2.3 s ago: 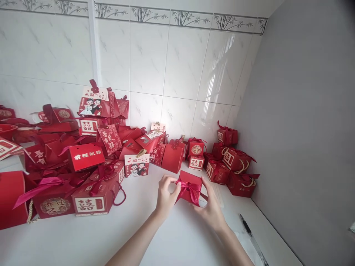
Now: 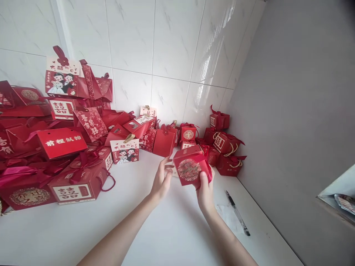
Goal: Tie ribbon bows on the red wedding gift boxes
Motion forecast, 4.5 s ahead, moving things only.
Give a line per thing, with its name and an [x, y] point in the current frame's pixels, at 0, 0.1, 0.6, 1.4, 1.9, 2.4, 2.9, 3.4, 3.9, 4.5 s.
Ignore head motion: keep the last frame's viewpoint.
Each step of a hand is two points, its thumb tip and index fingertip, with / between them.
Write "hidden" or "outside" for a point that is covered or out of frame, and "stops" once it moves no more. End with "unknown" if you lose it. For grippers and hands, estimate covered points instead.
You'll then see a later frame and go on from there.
red gift box with ribbon bow: [191, 166] [191, 165] [194, 165] [181, 172] [182, 176] [182, 187] [182, 184] [182, 182] [182, 177] [176, 203]
left hand: [168, 167]/[169, 157] [174, 173]/[171, 156] [162, 163]/[160, 157] [172, 166]/[170, 169] [181, 188]/[185, 190] unknown
right hand: [201, 172]/[202, 162] [204, 169]/[194, 165] [202, 169]/[205, 160] [182, 187]/[190, 165] [183, 190]/[196, 170] [195, 191]/[201, 174] [194, 193]/[200, 175] [193, 199]/[200, 174] [188, 192]/[198, 167] [184, 197]/[160, 204]

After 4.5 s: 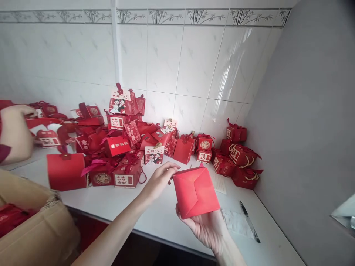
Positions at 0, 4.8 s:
red gift box with ribbon bow: [196, 192] outside
right hand: [202, 189]/[185, 191] outside

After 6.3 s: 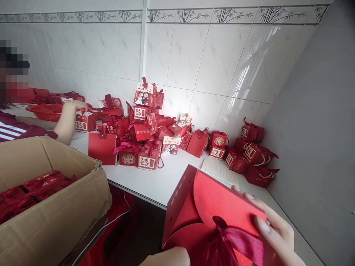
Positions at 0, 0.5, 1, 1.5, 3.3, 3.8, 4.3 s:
red gift box with ribbon bow: [212, 222] [208, 197] [203, 206] [206, 196] [181, 181] [156, 152] [115, 152]
right hand: [234, 224]/[256, 214] [235, 196]/[214, 182] [230, 201]/[212, 184] [205, 217]/[231, 184] [185, 198]/[203, 169] [159, 176]/[175, 142] [127, 170]/[141, 137]

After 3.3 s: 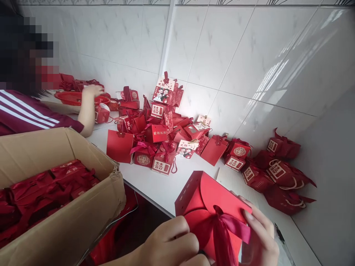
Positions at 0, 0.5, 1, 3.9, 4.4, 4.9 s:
red gift box with ribbon bow: [212, 216] [187, 178] [145, 180] [153, 175] [142, 175] [161, 168]
right hand: [217, 240]/[245, 211] [187, 204]/[210, 168] [156, 198]/[174, 160] [162, 185]/[179, 157] [170, 170]/[169, 153] [185, 160]/[169, 152]

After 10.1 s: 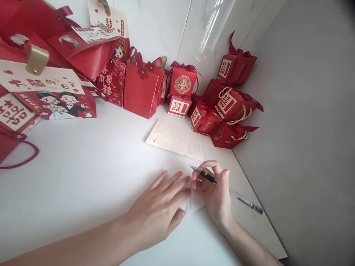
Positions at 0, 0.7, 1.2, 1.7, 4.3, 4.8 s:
black and clear pen: [227, 191] [218, 179] [218, 179] [218, 181] [218, 180] [230, 186]
right hand: [226, 166]/[204, 173] [189, 172]/[198, 187] [188, 174]/[198, 188] [188, 175]/[197, 188] [226, 195]/[216, 188] [224, 190]/[220, 182]

